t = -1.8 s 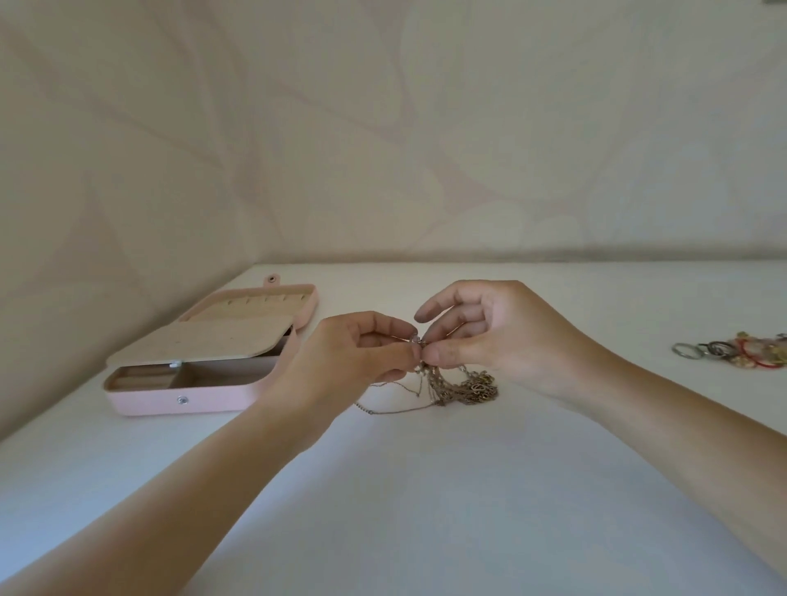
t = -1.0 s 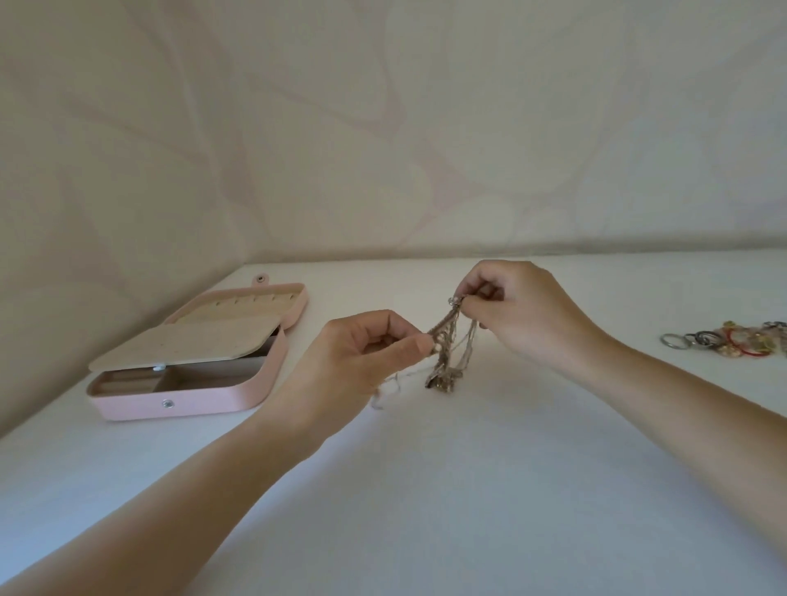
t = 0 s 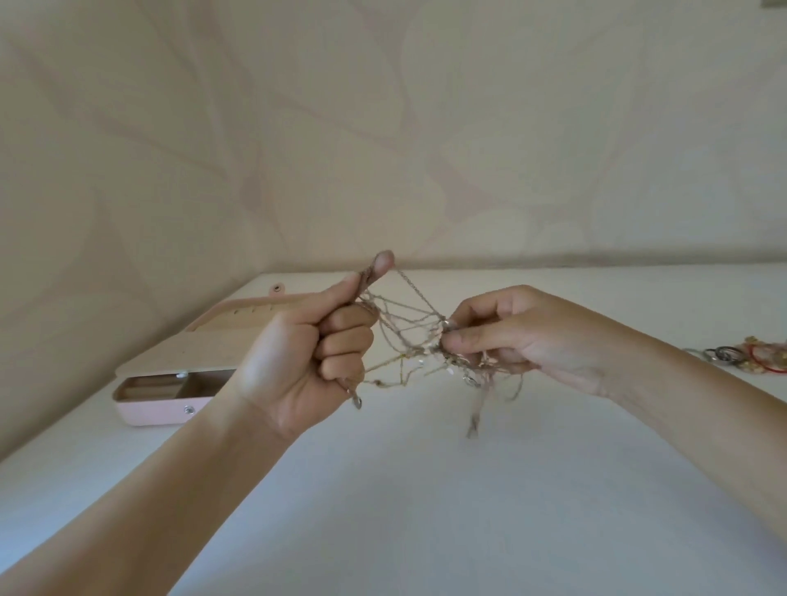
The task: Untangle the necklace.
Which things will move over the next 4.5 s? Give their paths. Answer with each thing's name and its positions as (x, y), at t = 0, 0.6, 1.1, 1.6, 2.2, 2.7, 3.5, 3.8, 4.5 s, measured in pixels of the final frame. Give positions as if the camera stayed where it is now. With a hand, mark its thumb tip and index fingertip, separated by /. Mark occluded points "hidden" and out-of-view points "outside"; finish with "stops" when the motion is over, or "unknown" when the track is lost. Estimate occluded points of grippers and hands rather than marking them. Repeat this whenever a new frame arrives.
tangled chain necklaces: (433, 348) (448, 323) (418, 421) (418, 461) (401, 470) (417, 502) (412, 467) (396, 449) (296, 514)
left hand: (373, 280)/(394, 258) (369, 291)/(348, 349) (375, 462)/(329, 472) outside/(384, 432) outside/(375, 442) outside/(369, 461) outside/(415, 436) outside/(388, 440) outside/(232, 474)
right hand: (436, 349)/(450, 354) (488, 288)/(483, 299) (482, 411)/(487, 424) (441, 448)/(462, 453) (447, 556)/(390, 433) (539, 505)/(470, 487) (435, 497)/(387, 425) (456, 503)/(417, 380) (570, 458)/(516, 344)

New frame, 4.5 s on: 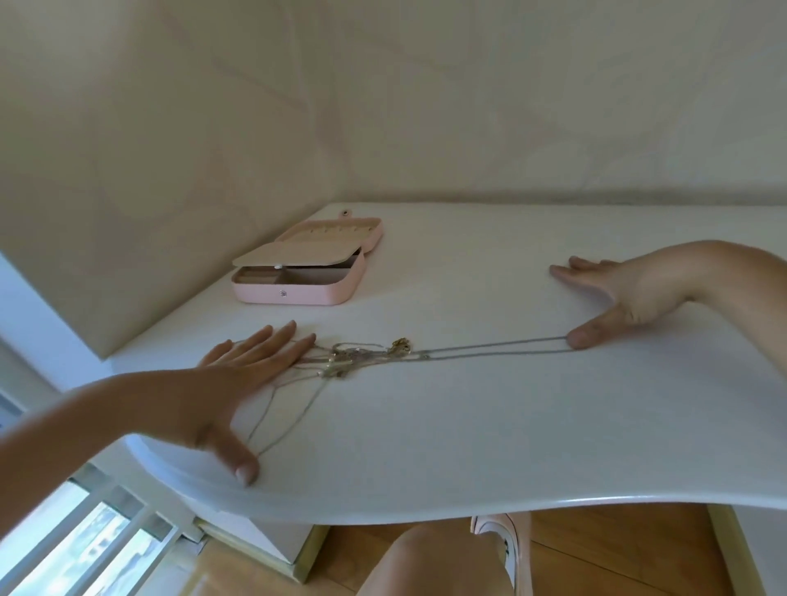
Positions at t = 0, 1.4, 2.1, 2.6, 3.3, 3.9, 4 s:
tangled chain necklaces: (357, 356) (380, 332) (361, 341) (352, 346) (387, 315) (415, 306) (410, 309)
left hand: (245, 490)/(314, 331) (321, 358)/(339, 296) (341, 375)/(350, 324) (300, 348)/(257, 312) (242, 328)/(246, 316) (446, 347)/(434, 288) (468, 356)/(451, 297)
right hand: (563, 340)/(549, 267) (485, 418)/(471, 411) (422, 422)/(377, 367) (565, 379)/(514, 345) (612, 273)/(622, 282) (463, 311)/(447, 313) (466, 320)/(454, 323)

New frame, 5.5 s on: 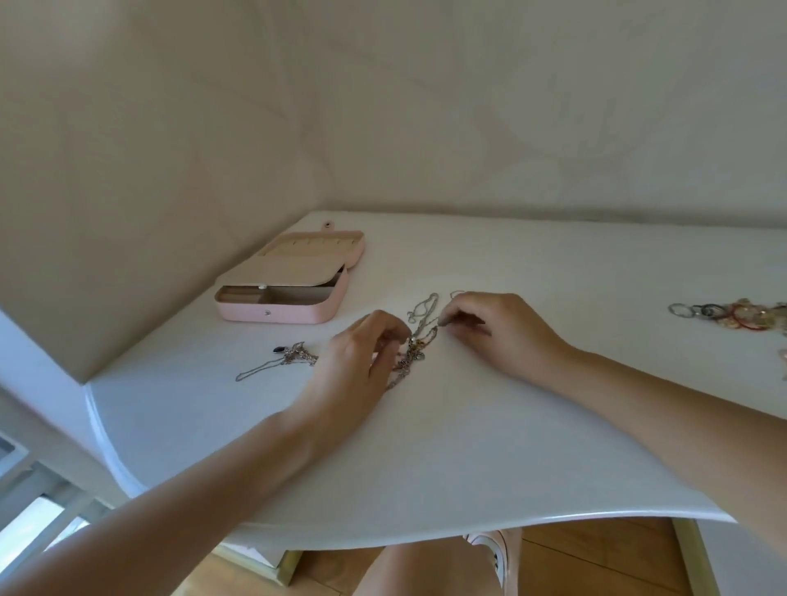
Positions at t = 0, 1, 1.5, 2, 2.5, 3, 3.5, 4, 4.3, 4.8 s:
tangled chain necklaces: (411, 348) (411, 359) (437, 344) (421, 347) (440, 355) (446, 342) (431, 337) (423, 345) (442, 345) (417, 383)
left hand: (389, 342)/(404, 337) (387, 349)/(396, 318) (444, 349)/(439, 351) (424, 311)/(424, 329) (446, 338)/(447, 340) (449, 348)/(412, 367) (428, 341)/(419, 329) (418, 357)/(422, 348) (437, 353)/(434, 352) (412, 403)/(392, 401)
right hand: (453, 329)/(440, 327) (504, 350)/(508, 351) (448, 336)/(455, 344) (438, 322)/(436, 329) (461, 281)/(449, 297) (548, 216)/(541, 231) (592, 190)/(575, 199) (557, 247)/(546, 254) (466, 328)/(457, 326) (496, 350)/(453, 324)

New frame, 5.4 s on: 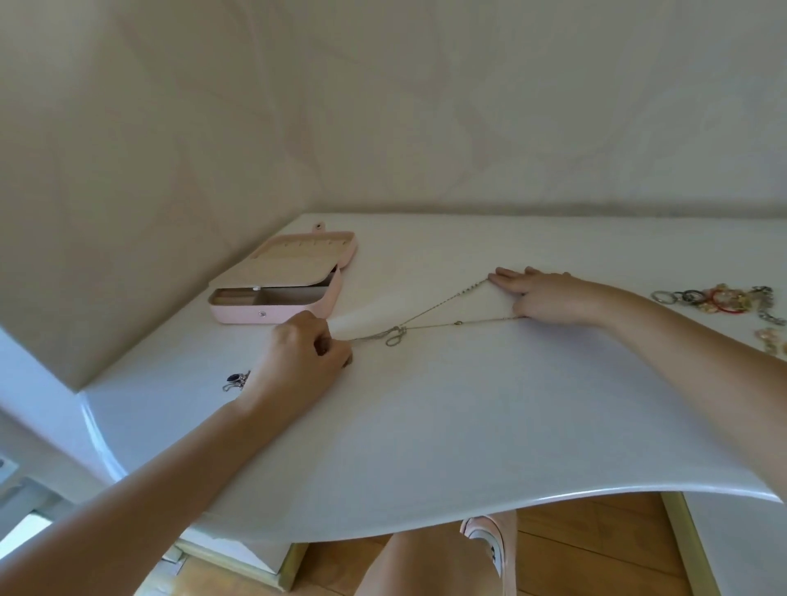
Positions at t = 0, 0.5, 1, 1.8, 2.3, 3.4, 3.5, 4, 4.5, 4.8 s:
tangled chain necklaces: (375, 335) (406, 317) (398, 314) (403, 319) (377, 333) (448, 321) (458, 316) (446, 325) (428, 340) (419, 314)
left hand: (334, 344)/(317, 356) (394, 316)/(400, 312) (386, 289)/(389, 307) (405, 306)/(363, 339) (380, 340)/(386, 334) (450, 317)/(471, 292) (467, 319)/(484, 292) (450, 320)/(450, 280) (419, 328)/(414, 335) (400, 293)/(404, 316)
right hand: (521, 304)/(487, 273) (433, 299)/(412, 293) (411, 322)/(400, 290) (437, 317)/(445, 265) (440, 324)/(444, 269) (499, 300)/(497, 300) (496, 310)/(492, 309) (518, 340)/(520, 344) (454, 327)/(428, 306) (454, 331)/(428, 306)

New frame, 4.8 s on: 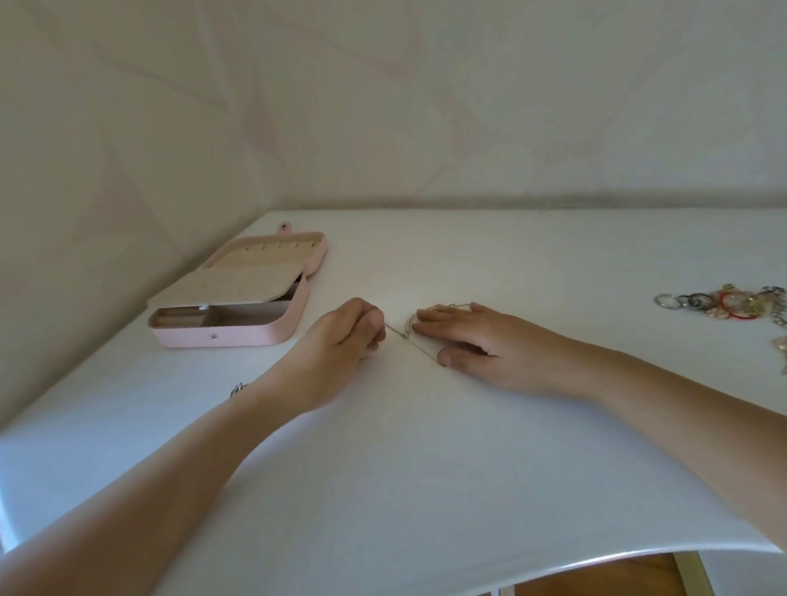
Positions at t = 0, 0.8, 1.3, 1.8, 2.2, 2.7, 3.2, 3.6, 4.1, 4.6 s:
tangled chain necklaces: (396, 332) (357, 362) (391, 368) (377, 364) (377, 348) (418, 327) (402, 320) (398, 302) (400, 346) (399, 346)
left hand: (373, 309)/(379, 337) (380, 335)/(345, 374) (364, 387)/(400, 337) (331, 409)/(360, 374) (352, 352)/(337, 364) (417, 326)/(415, 329) (399, 293)/(402, 311) (388, 284)/(394, 303) (422, 324)/(398, 350) (396, 324)/(398, 339)
right hand: (437, 350)/(406, 320) (468, 315)/(441, 289) (487, 296)/(479, 264) (499, 280)/(489, 252) (499, 267)/(486, 253) (421, 312)/(423, 318) (422, 302)/(407, 304) (427, 287)/(420, 299) (435, 279)/(427, 294) (449, 290)/(442, 302)

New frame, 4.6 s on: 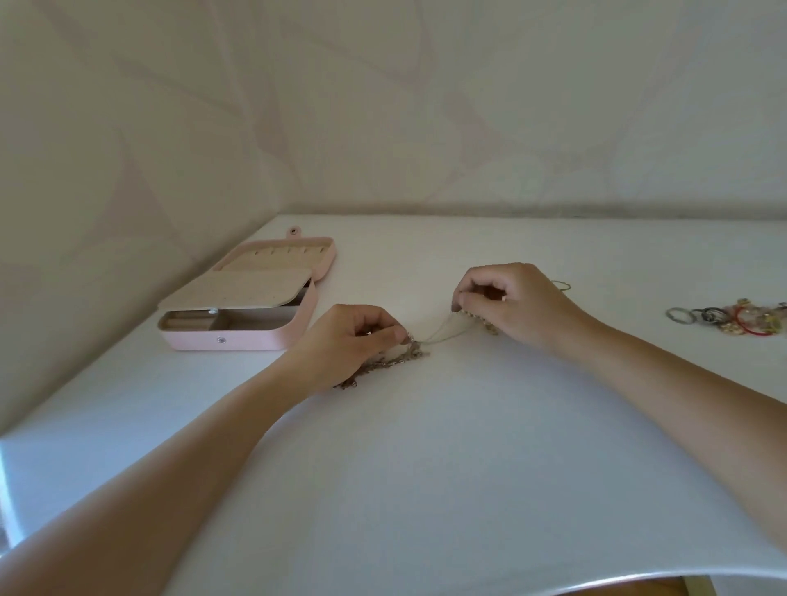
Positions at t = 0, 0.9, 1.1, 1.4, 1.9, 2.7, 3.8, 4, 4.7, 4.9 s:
tangled chain necklaces: (406, 354) (396, 354) (399, 356) (397, 352) (400, 343) (403, 343) (438, 434) (438, 441) (366, 396) (362, 389)
left hand: (404, 332)/(406, 347) (420, 317)/(422, 332) (430, 334)/(423, 338) (424, 337)/(410, 337) (413, 335)/(399, 335) (422, 338)/(419, 333) (372, 476)/(389, 446) (370, 472)/(377, 374) (243, 505)/(221, 387) (214, 510)/(191, 392)
right hand: (458, 298)/(450, 311) (413, 330)/(420, 333) (417, 322)/(413, 331) (419, 340)/(419, 336) (422, 316)/(428, 318) (420, 300)/(429, 335) (544, 428)/(523, 430) (497, 357)/(481, 371) (540, 339)/(528, 304) (536, 313)/(532, 285)

